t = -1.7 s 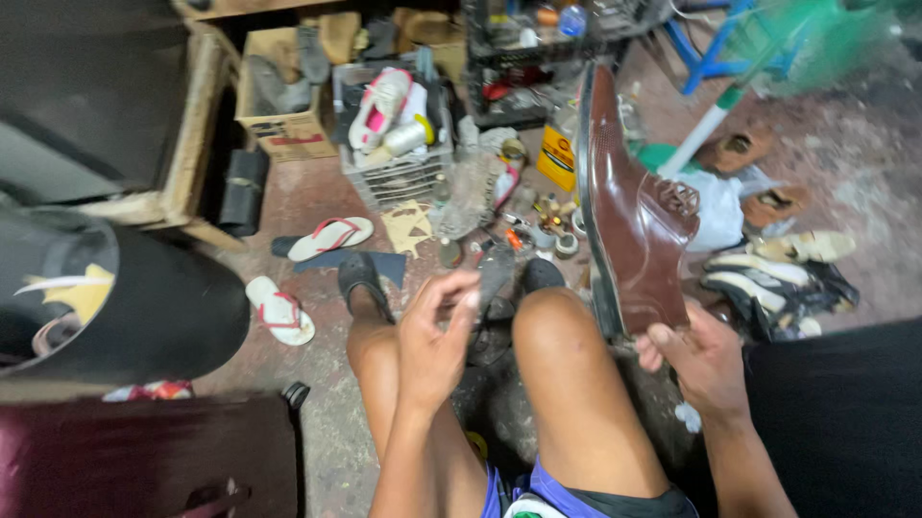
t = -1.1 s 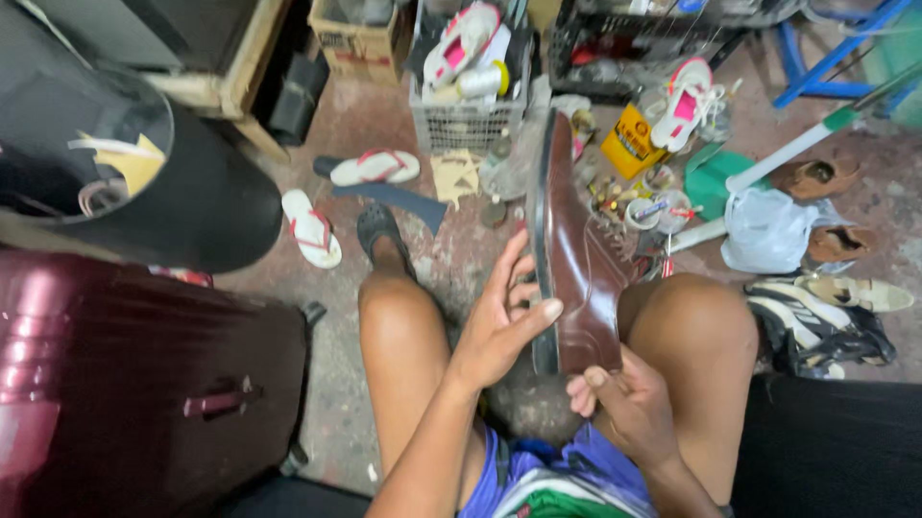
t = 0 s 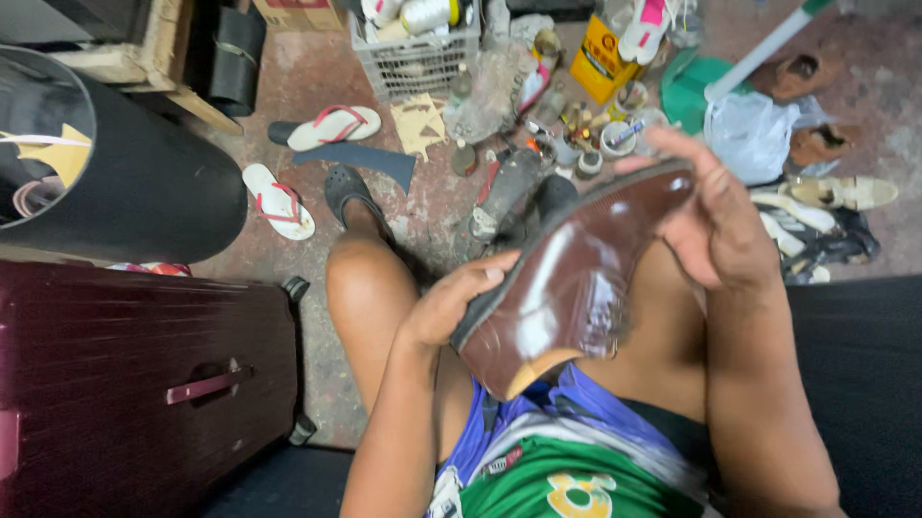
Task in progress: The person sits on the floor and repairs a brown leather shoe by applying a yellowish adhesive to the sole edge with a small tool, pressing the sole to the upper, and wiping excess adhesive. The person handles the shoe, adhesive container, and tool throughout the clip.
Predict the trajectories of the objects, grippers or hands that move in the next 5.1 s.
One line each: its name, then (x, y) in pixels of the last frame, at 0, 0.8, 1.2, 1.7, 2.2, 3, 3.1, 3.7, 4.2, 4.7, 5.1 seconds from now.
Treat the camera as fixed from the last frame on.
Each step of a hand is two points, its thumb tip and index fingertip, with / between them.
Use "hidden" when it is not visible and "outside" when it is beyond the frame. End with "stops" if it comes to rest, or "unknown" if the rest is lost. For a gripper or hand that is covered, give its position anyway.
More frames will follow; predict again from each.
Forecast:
brown leather shoe: (565, 281) (506, 346) (509, 270) (468, 247) (413, 276) (416, 306) (418, 304) (417, 299) stops
left hand: (495, 276)/(537, 261) (490, 313)/(495, 283) (264, 303)/(320, 299) (458, 260)/(449, 230) (387, 304)/(398, 290) (446, 330)/(415, 291) (447, 332)/(419, 291) (455, 332)/(421, 285) (435, 329)/(422, 293) (431, 326)/(421, 307) (432, 314)/(419, 307)
right hand: (721, 181)/(652, 139) (595, 348)/(547, 283) (592, 304)/(575, 250) (546, 318)/(548, 244) (491, 302)/(474, 254) (478, 302)/(460, 285) (477, 304)/(461, 285) (475, 306)/(459, 274) (474, 317)/(452, 271) (469, 325)/(457, 269) (467, 305)/(457, 279)

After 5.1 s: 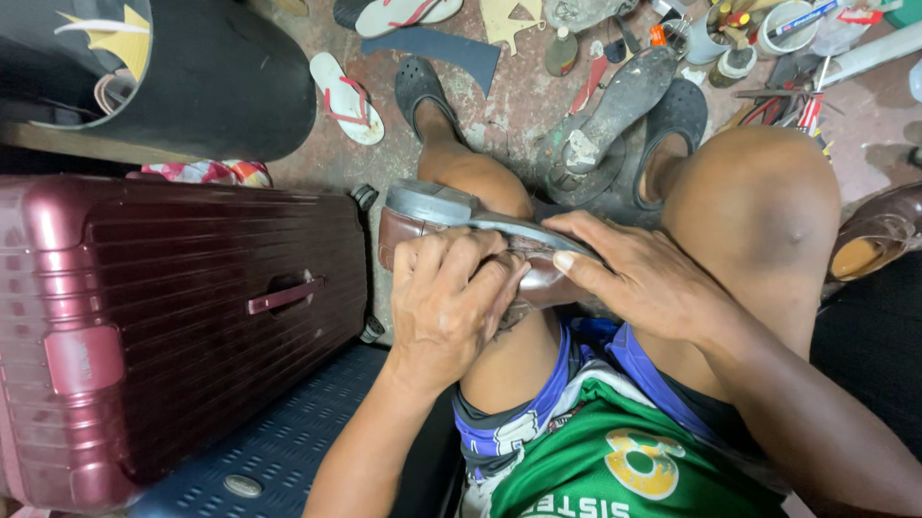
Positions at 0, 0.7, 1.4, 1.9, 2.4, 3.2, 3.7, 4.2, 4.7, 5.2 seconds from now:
left hand: (522, 271)/(510, 263) (529, 280)/(499, 256) (542, 276)/(534, 258) (541, 286)/(527, 274) (539, 282)/(525, 269) (524, 288)/(533, 258) (526, 291)/(524, 269) (514, 267)/(506, 254) (509, 294)/(522, 270) (525, 295)/(524, 277)
right hand: (562, 261)/(550, 225) (562, 278)/(558, 219) (558, 274)/(559, 211) (558, 269)/(548, 233) (570, 284)/(559, 254) (558, 285)/(553, 275) (557, 284)/(564, 275) (553, 283)/(550, 273) (551, 281)/(556, 274) (568, 286)/(547, 237)

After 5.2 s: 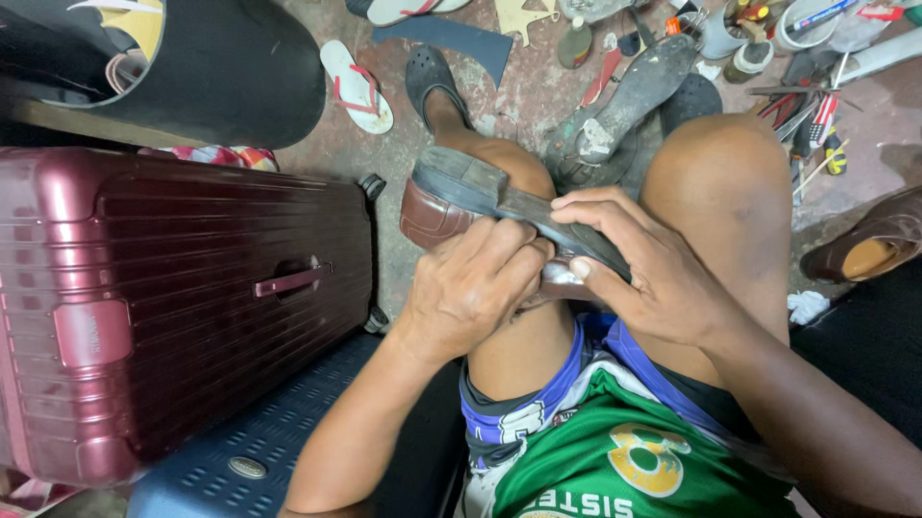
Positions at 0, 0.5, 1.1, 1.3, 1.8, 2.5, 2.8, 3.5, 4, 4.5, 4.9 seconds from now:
brown leather shoe: (510, 222) (512, 217) (529, 235) (531, 238) (522, 246) stops
left hand: (539, 271)/(540, 252) (528, 248)/(525, 247) (526, 239)/(531, 189) (532, 237)/(533, 197) (505, 241)/(497, 206) (512, 251)/(487, 223) (515, 254)/(499, 219) (506, 254)/(501, 221) (503, 259)/(500, 228) (504, 249)/(508, 225) (515, 256)/(505, 216)
right hand: (580, 265)/(562, 215) (574, 261)/(558, 245) (569, 261)/(575, 245) (572, 262)/(576, 246) (574, 261)/(588, 226) (551, 249)/(560, 220) (549, 254)/(551, 220) (551, 250)/(542, 219) (535, 260)/(531, 220) (536, 244)/(533, 219) (552, 257)/(542, 212)

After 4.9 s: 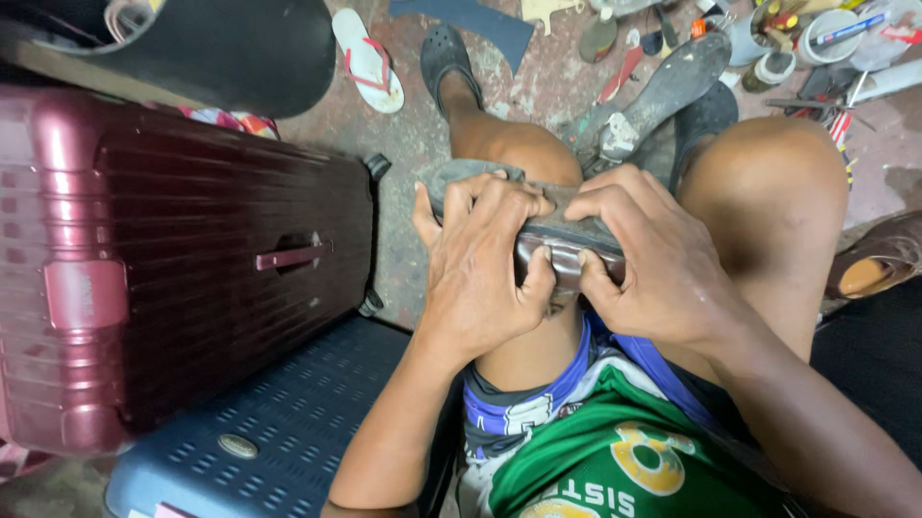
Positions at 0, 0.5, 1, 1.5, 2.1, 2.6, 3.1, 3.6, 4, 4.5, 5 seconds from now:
left hand: (544, 252)/(539, 210) (543, 236)/(533, 189) (525, 220)/(536, 185) (522, 221)/(529, 182) (525, 233)/(526, 192) (525, 237)/(525, 182) (522, 239)/(529, 189) (537, 226)/(531, 196) (537, 228)/(535, 203) (538, 228)/(533, 205) (550, 231)/(542, 198)
right hand: (582, 256)/(578, 209) (581, 251)/(556, 218) (584, 247)/(572, 220) (573, 225)/(607, 199) (559, 231)/(555, 194) (545, 233)/(554, 197) (560, 227)/(554, 196) (561, 232)/(558, 200) (571, 224)/(562, 198) (587, 245)/(564, 194) (601, 227)/(571, 187)

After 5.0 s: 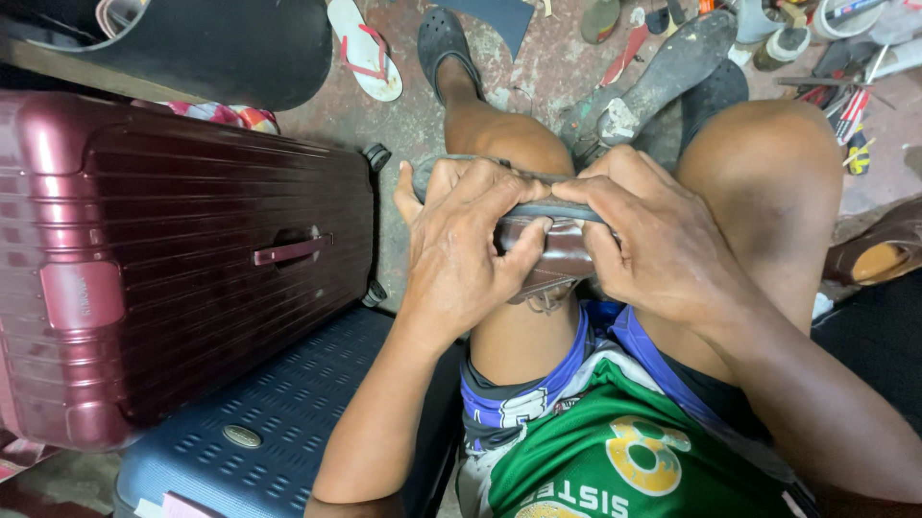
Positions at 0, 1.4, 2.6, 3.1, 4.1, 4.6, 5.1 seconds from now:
left hand: (542, 229)/(533, 196) (535, 237)/(535, 200) (471, 269)/(505, 175) (529, 289)/(520, 207) (565, 258)/(533, 183) (553, 198)/(542, 175) (564, 194)/(548, 176)
right hand: (594, 224)/(562, 184) (583, 256)/(574, 203) (587, 239)/(581, 179) (587, 226)/(577, 177) (575, 218)/(571, 158) (576, 224)/(569, 166) (573, 228)/(569, 171)

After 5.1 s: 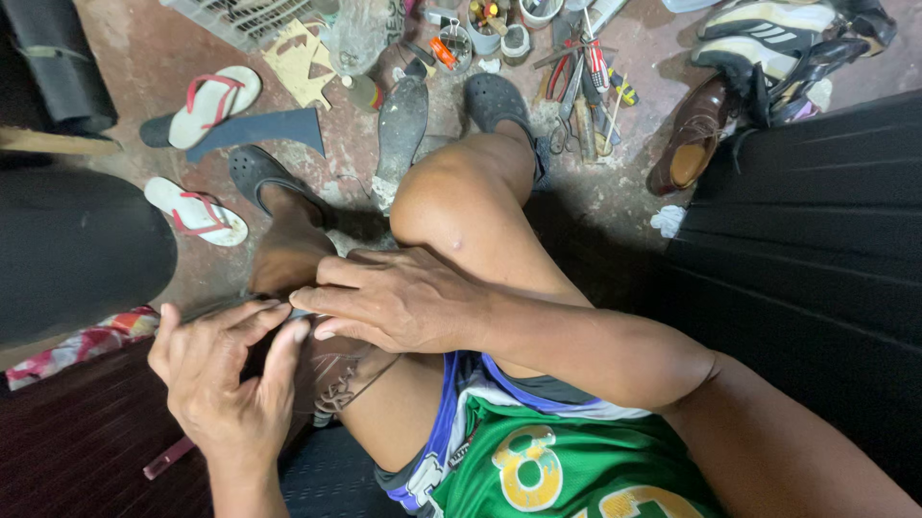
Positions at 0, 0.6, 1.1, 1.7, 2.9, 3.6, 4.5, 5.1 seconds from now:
brown leather shoe: (317, 353) (280, 363) (292, 364) (393, 291) (400, 272) (383, 307) (396, 303) (408, 295)
left hand: (303, 318)/(278, 314) (194, 433)/(249, 408) (271, 375)/(256, 340) (405, 290)/(394, 280) (332, 167)/(344, 175) (294, 165)/(298, 179) (415, 328)/(383, 317) (428, 312)/(403, 301)
right hand: (326, 341)/(294, 300) (344, 341)/(320, 307) (372, 377)/(338, 351) (629, 159)/(645, 121) (515, 167)/(491, 161) (568, 152)/(574, 154) (569, 186)/(575, 177) (595, 181)/(599, 192)

